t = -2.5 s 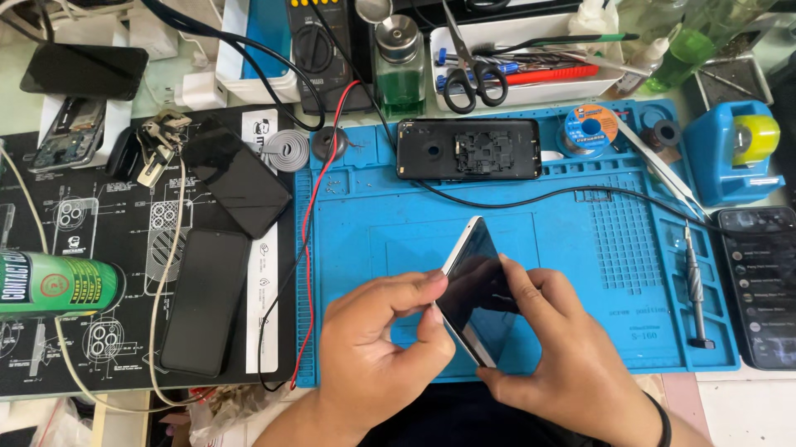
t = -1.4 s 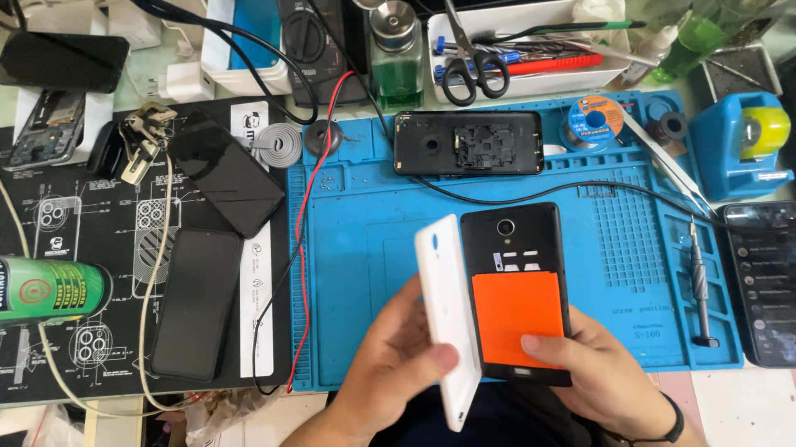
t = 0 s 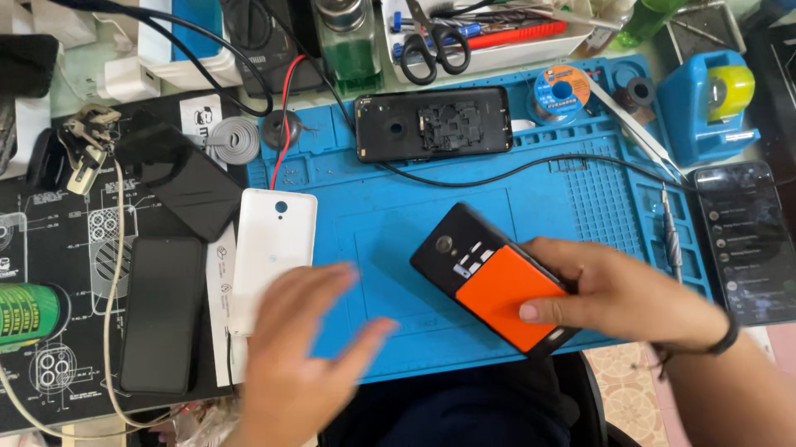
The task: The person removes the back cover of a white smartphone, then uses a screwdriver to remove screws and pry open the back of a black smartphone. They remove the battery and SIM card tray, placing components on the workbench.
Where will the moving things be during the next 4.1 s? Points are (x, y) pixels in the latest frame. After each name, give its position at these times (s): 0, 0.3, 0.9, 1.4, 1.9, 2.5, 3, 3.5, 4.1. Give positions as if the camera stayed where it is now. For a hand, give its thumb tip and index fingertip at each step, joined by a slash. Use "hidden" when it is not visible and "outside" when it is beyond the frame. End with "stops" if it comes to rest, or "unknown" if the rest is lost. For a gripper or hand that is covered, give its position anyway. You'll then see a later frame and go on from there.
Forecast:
black smartphone body: (495, 281) (488, 294) (469, 266) (484, 267) (483, 253) (488, 240) (488, 233) (492, 237) (468, 246)
orange phone battery: (511, 297) (509, 295) (491, 265) (500, 268) (499, 251) (499, 251) (507, 246) (643, 166) (591, 166)
left hand: (382, 323)/(345, 276) (448, 341)/(429, 269) (436, 314)/(417, 245) (445, 314)/(429, 251) (449, 296)/(431, 240) (455, 287)/(440, 234) (453, 283)/(440, 231) (452, 286)/(435, 225) (426, 290)/(410, 226)
right hand: (525, 313)/(500, 273) (505, 305)/(468, 255) (506, 266)/(495, 216) (516, 304)/(494, 227) (589, 280)/(547, 255) (594, 240)/(545, 241) (580, 254)/(555, 243) (671, 198)/(674, 184) (589, 221)/(598, 195)

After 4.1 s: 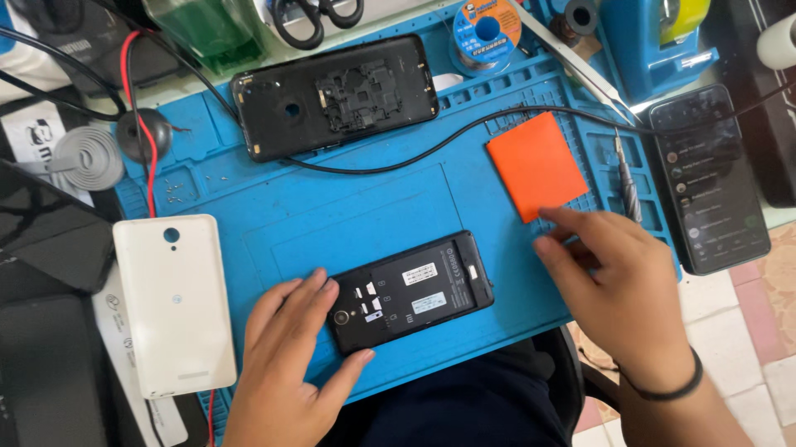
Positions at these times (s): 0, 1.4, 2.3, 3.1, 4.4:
black smartphone body: (408, 293) (396, 288) (385, 291) (375, 301) (388, 312)
silver precision screwdriver: (628, 189) (601, 291) (564, 306) (544, 304) (601, 290)
left hand: (366, 357)/(330, 286) (369, 345)/(331, 290) (360, 349)/(324, 294) (356, 358)/(321, 300) (368, 375)/(330, 314)
right hand: (543, 243)/(548, 211) (627, 321)/(613, 279) (550, 317)/(553, 306) (550, 363)/(527, 302) (629, 354)/(600, 325)

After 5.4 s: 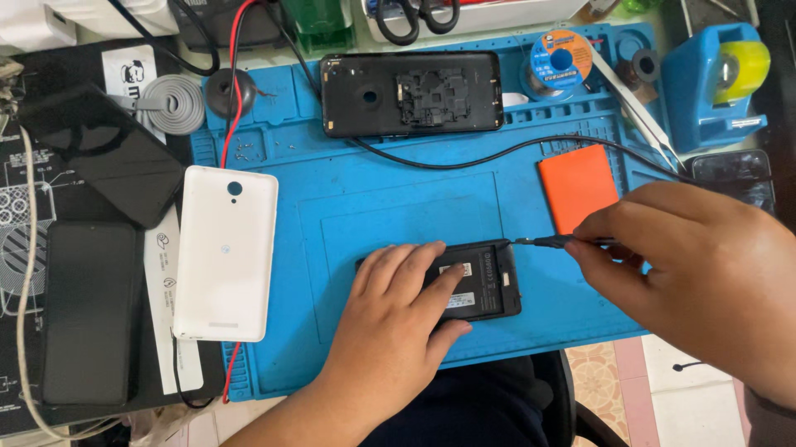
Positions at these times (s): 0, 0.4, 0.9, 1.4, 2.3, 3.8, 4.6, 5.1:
silver precision screwdriver: (578, 241) (534, 244) (515, 248) (526, 243) (583, 267) (561, 344) (589, 344) (597, 347)
left hand: (467, 332)/(459, 272) (465, 334)/(457, 273) (461, 337)/(453, 277) (462, 335)/(454, 275) (486, 294)/(476, 280) (477, 337)/(472, 302) (477, 334)/(474, 311) (464, 335)/(450, 304)
right hand: (577, 249)/(589, 243) (562, 275)/(575, 255) (563, 264)/(539, 227) (563, 265)/(559, 231) (602, 284)/(604, 265) (564, 358)/(587, 340) (610, 362)/(615, 343) (612, 368)/(617, 338)

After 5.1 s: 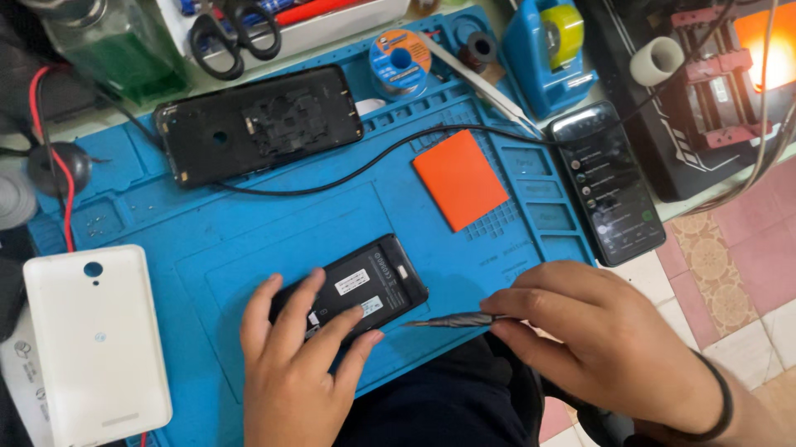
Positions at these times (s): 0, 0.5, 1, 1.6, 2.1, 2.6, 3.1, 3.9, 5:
black smartphone body: (347, 297) (310, 294) (302, 295) (302, 296) (302, 299) (308, 298) (310, 299) (302, 293) (294, 299)
silver precision screwdriver: (479, 319) (436, 295) (395, 311) (362, 325) (398, 321) (413, 316) (387, 313) (394, 276) hidden
left hand: (376, 341)/(355, 314) (343, 338)/(341, 316) (335, 339)/(331, 320) (334, 339)/(328, 321) (333, 343)/(328, 327) (337, 341)/(333, 327) (343, 343)/(336, 322) (341, 340)/(316, 300) (329, 334)/(252, 270)
right hand: (498, 335)/(491, 306) (464, 301)/(458, 287) (421, 322)/(418, 305) (429, 373)/(394, 352) (443, 341)/(363, 323) (441, 354)/(389, 328) (447, 336)/(416, 322) (412, 286)/(410, 270) (336, 251)/(308, 241)

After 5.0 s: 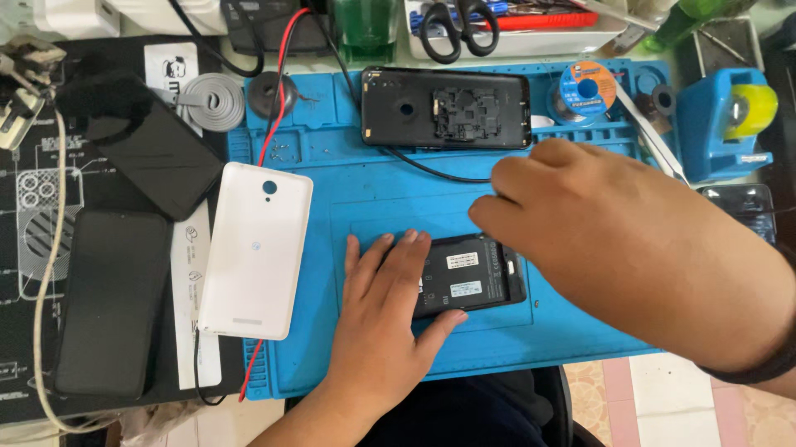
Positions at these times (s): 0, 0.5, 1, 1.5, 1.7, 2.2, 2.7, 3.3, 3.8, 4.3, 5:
silver precision screwdriver: hidden (497, 232) (503, 234) (560, 231) (540, 261) (555, 249) (514, 225) (495, 226) (489, 225) (484, 224) (495, 229)
left hand: (460, 316)/(423, 237) (459, 321)/(423, 243) (461, 321)/(430, 249) (461, 310)/(427, 250) (450, 302)/(436, 270) (458, 301)/(420, 243) (461, 311)/(402, 228) (455, 313)/(395, 227) (453, 313)/(396, 230) (452, 325)/(393, 235) (456, 323)/(400, 239)
right hand: (535, 244)/(514, 228) (535, 240)/(489, 185) (526, 250)/(491, 195) (568, 237)/(568, 205) (557, 252)/(557, 239) (535, 253)/(546, 237) (514, 231)/(525, 217) (493, 232)/(509, 223) (482, 240)/(519, 237) (480, 240)/(509, 217) (488, 259)/(467, 220)

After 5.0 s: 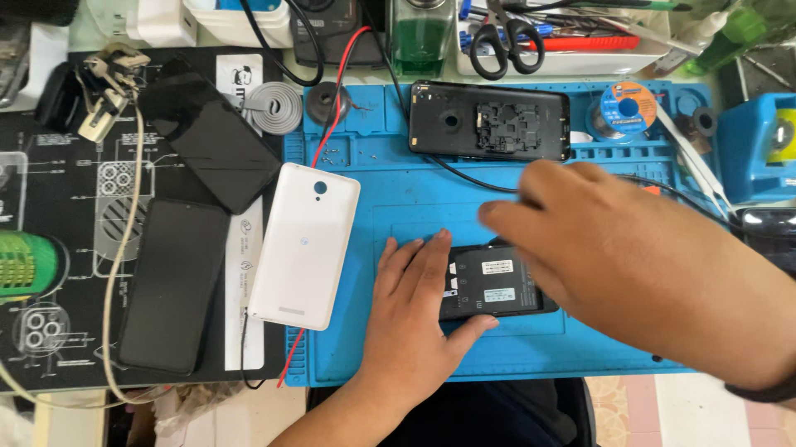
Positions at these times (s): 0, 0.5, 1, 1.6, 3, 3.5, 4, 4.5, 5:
silver precision screwdriver: (537, 232) (545, 235) (557, 271) (546, 317) hidden (536, 320) (551, 311) (517, 312) (466, 317)
left hand: (492, 323)/(443, 237) (494, 322)/(447, 240) (473, 292)/(466, 276) (489, 331)/(480, 318) (476, 325)/(472, 312) (491, 334)/(482, 309) (491, 347)/(481, 298) (466, 327)/(420, 243) (456, 322)/(410, 243)
right hand: (532, 258)/(513, 220) (558, 254)/(548, 230) (570, 290)/(564, 266) (566, 335)/(574, 322) (563, 369)/(519, 301) (568, 344)/(551, 319) (555, 317)/(561, 302) (521, 327)/(531, 310) (498, 343)/(539, 329)

